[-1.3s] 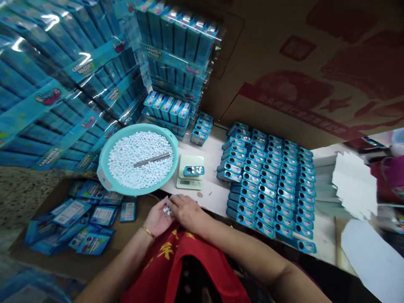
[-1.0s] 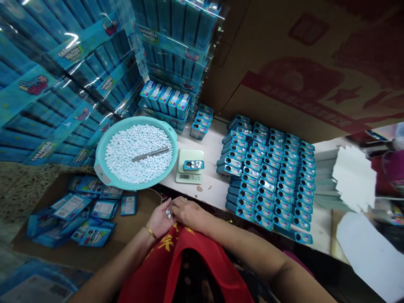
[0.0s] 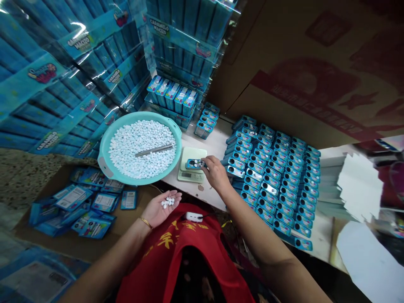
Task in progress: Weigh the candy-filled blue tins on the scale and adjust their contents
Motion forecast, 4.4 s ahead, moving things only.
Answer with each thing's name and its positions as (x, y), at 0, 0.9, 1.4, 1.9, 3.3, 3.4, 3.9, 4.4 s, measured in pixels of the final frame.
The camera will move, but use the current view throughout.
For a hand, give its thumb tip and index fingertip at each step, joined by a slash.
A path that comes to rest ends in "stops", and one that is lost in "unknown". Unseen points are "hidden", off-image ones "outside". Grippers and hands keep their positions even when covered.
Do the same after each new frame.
handful of white candies: (168, 202) (172, 186) (183, 167) (186, 166) (172, 210) (172, 209) (176, 194) (173, 193)
left hand: (170, 193)/(174, 191) (173, 177)/(178, 175) (182, 160)/(187, 159) (189, 158)/(189, 157) (177, 200)/(181, 199) (177, 200)/(182, 199) (179, 186)/(184, 184) (176, 186)/(181, 183)
right hand: (202, 167)/(200, 160) (203, 168)/(204, 156) (197, 172)/(190, 164) (196, 172)/(190, 167) (180, 213)/(177, 209) (180, 214)/(177, 211) (192, 179)/(187, 178) (199, 163)/(196, 161)

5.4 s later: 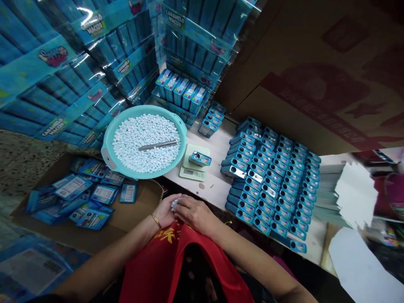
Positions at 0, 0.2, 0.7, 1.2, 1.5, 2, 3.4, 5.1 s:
blue candy tin: (200, 159) (200, 159) (200, 159) (200, 159) (199, 158) (204, 133) (207, 133) (207, 133)
blue candy tin: hidden hidden hidden hidden hidden hidden (237, 186) (201, 163)
handful of white candies: (175, 205) (175, 203) (174, 195) (176, 187) (171, 190) (167, 190) (173, 194) hidden
left hand: (182, 196)/(184, 197) (179, 195)/(182, 195) (177, 186)/(180, 186) (178, 180)/(182, 178) (173, 182)/(177, 181) (169, 182)/(172, 180) (175, 188)/(178, 186) unknown
right hand: (178, 215)/(172, 208) (194, 187)/(190, 180) (196, 156)/(193, 155) (204, 150)/(200, 148) (201, 162)/(202, 150) (209, 137)/(210, 130) (230, 185)/(230, 181) (208, 186)/(205, 179)

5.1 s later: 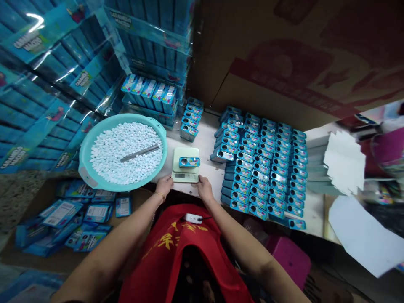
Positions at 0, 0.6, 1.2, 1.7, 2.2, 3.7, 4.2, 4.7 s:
blue candy tin: (189, 162) (189, 162) (210, 176) (194, 168) (150, 154) (208, 172) stops
pale green digital scale: (186, 166) (203, 178) stops
handful of white candies: hidden (177, 193) (176, 189) (178, 168) (139, 158) (127, 165) (124, 164) hidden
right hand: (200, 184)/(196, 177) (221, 198)/(223, 188) (220, 186)/(225, 172) (198, 178)/(192, 167) (146, 161)/(139, 157) (234, 176)/(233, 169) (227, 178)/(227, 171) (209, 176)/(211, 167)

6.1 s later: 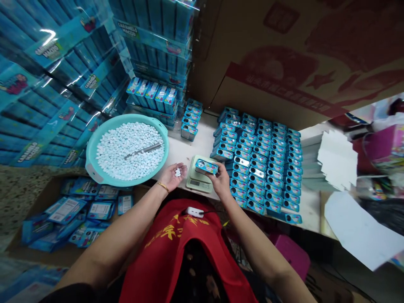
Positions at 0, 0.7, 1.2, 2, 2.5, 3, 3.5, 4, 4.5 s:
blue candy tin: (206, 167) (209, 168) (209, 168) (209, 168) (209, 168) (207, 169) (185, 140) (187, 137) (187, 137)
blue candy tin: (222, 154) (222, 154) (222, 154) (222, 154) (222, 154) (222, 154) (222, 154) (220, 153) (200, 169)
handful of white candies: (177, 173) (176, 205) (182, 194) (193, 174) (180, 187) (159, 192) (150, 191) (158, 191) (169, 188)
left hand: (178, 165)/(181, 163) (179, 194)/(185, 192) (180, 195)/(184, 194) (195, 170)/(199, 168) (180, 183)/(186, 182) (159, 187)/(164, 183) (152, 187)/(154, 182) (160, 187)/(162, 183) (170, 183)/(173, 180)
right hand: (208, 173)/(212, 164) (178, 208)/(174, 207) (180, 205)/(177, 204) (209, 170)/(206, 169) (215, 171)/(213, 166) (206, 178)/(210, 162) (188, 145)/(187, 137) (223, 157)/(221, 154) (205, 174)/(202, 174)

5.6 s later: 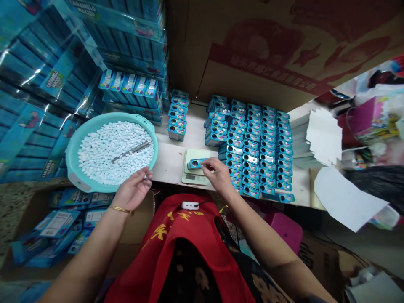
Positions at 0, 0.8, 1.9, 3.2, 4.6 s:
blue candy tin: (197, 164) (187, 169) (178, 140) stops
handful of white candies: (146, 176) (171, 173) hidden (149, 201) hidden
left hand: (147, 175)/(149, 169) (170, 164)/(174, 165) (175, 201)/(179, 191) (152, 195)/(155, 191) (191, 170)/(193, 162)
right hand: (201, 168)/(198, 166) (193, 175)/(188, 163) (171, 203)/(172, 204) (207, 170)/(210, 154) (217, 140)/(215, 141)

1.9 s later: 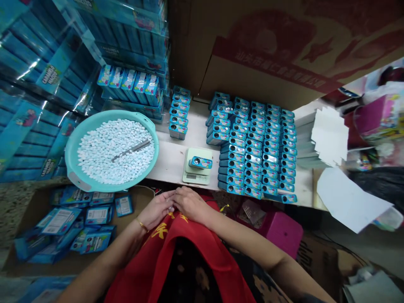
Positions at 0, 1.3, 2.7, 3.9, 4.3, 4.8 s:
blue candy tin: (218, 137) (218, 137) (219, 138) (212, 160) (213, 160) (206, 159)
handful of white candies: hidden (150, 201) hidden (169, 196) (180, 190) (185, 177)
left hand: (176, 202)/(179, 192) (153, 195)/(155, 190) (192, 169)/(194, 161) (169, 191)/(172, 185) (177, 184)/(181, 180) (187, 156)/(196, 156)
right hand: (172, 204)/(172, 204) (209, 170)/(212, 154) (219, 139)/(217, 140) (225, 168)/(228, 156) (219, 166)/(217, 154) (203, 176)/(193, 171)

